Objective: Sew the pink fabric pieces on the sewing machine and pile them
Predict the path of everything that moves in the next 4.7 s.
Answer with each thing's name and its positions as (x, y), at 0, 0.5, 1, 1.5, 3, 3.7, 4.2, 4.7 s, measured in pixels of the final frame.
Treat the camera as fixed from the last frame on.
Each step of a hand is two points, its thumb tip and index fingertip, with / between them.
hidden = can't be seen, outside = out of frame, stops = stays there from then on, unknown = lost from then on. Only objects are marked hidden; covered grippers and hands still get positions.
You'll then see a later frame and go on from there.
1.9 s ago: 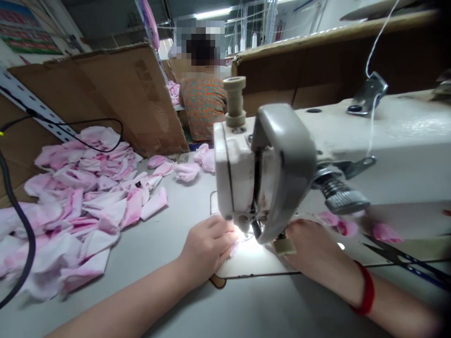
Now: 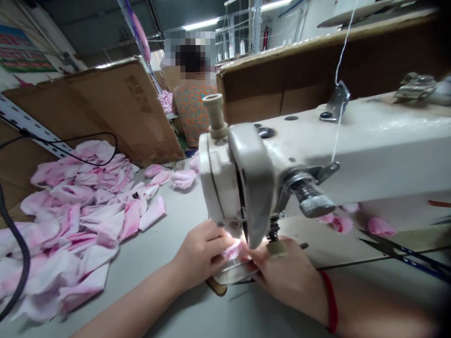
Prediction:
metal tweezers: (243, 269) (243, 301) (246, 271) (238, 275) hidden (243, 309) (252, 313) (249, 285)
pink fabric piece: (236, 250) (235, 244) (235, 240) (228, 239) (223, 229) (236, 251) (224, 236) (232, 237)
left hand: (228, 247)/(239, 246) (235, 254)/(240, 253) unknown
right hand: (254, 261)/(246, 255) (250, 278)/(237, 263) (257, 260)/(238, 246) (257, 267)/(234, 244) (233, 247)/(224, 239) (254, 279)/(236, 263) (259, 279)/(242, 270) (255, 263)/(245, 258)

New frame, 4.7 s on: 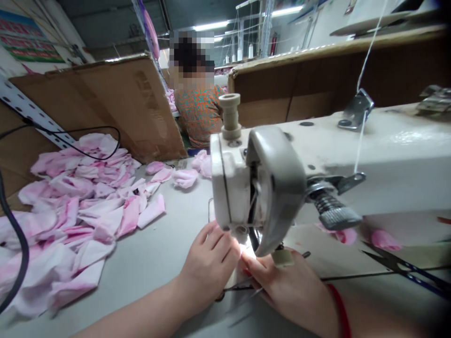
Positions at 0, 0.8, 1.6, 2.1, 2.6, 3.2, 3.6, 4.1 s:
metal tweezers: (248, 292) hidden (259, 243) (256, 253) (262, 246) (259, 245) (259, 247) (260, 243)
pink fabric piece: (233, 240) (224, 232) (222, 229) (234, 246) (235, 253) (226, 230) (228, 231) (221, 225)
right hand: (255, 269)/(244, 263) (269, 239)/(284, 253) (273, 236)/(282, 247) (272, 249)/(280, 255) (278, 240)/(289, 252) (277, 245)/(282, 258) (276, 244)/(280, 255) (275, 242)/(285, 254)

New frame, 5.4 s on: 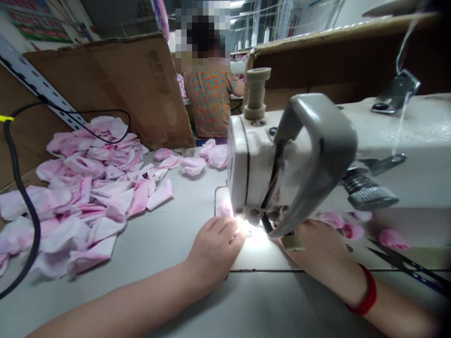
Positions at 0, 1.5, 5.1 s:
left hand: (238, 240)/(246, 233) (234, 235)/(242, 238) (164, 161)/(163, 159)
right hand: (278, 230)/(280, 233) (277, 229)/(288, 243) (260, 252)/(255, 251)

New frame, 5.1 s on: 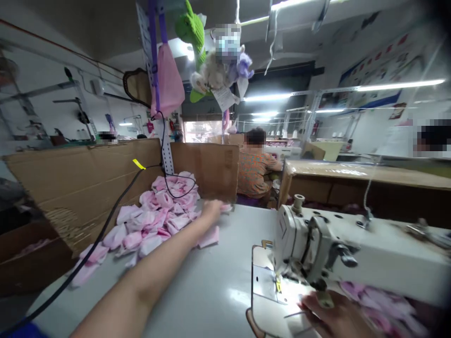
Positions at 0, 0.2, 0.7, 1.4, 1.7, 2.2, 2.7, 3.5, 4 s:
metal tweezers: (300, 321) outside outside outside outside outside outside outside outside
pink fabric piece: (224, 207) (240, 241) (266, 313) outside outside outside outside (279, 329) (275, 323)
left hand: (226, 209)/(223, 208) (234, 237)/(238, 238) (261, 311)/(263, 321) outside outside outside (269, 322)/(272, 333) (285, 312)/(287, 311) (262, 309)/(269, 306)
right hand: (302, 316)/(297, 313) (292, 328)/(281, 313) outside/(283, 326) outside outside outside outside outside outside

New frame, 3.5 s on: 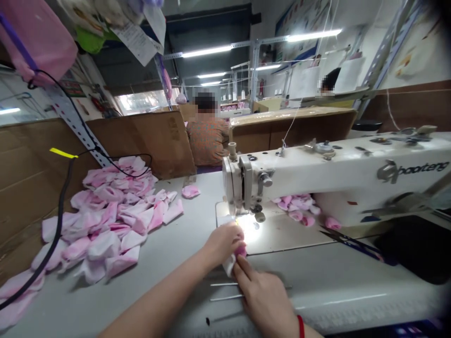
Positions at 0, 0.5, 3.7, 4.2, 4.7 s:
metal tweezers: (231, 291) (241, 294) outside hidden hidden
pink fabric piece: hidden hidden hidden (124, 244) (181, 215)
left hand: (239, 243)/(241, 242) (221, 250)/(225, 245) unknown
right hand: (253, 287)/(234, 266) (258, 292)/(241, 259) outside unknown

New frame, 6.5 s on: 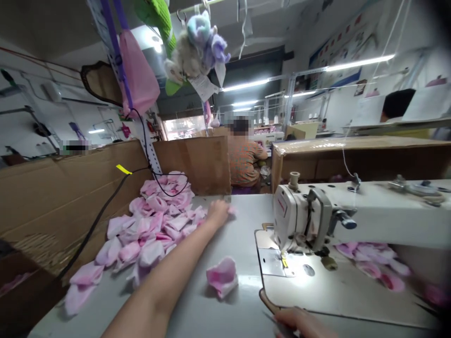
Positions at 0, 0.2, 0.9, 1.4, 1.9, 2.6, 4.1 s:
metal tweezers: hidden (311, 288) outside outside outside outside outside
pink fabric piece: (222, 277) (222, 277) (222, 277) (222, 277) (222, 277) (222, 277) (237, 262)
pink fabric piece: (230, 210) (257, 235) (287, 329) (277, 319) (290, 309) (288, 308) (282, 305)
left hand: (236, 209)/(235, 208) (247, 234)/(256, 232) (262, 318)/(263, 326) (264, 329)/outside (285, 284)/(286, 286) (281, 280)/(279, 281) (225, 250)/(237, 247)

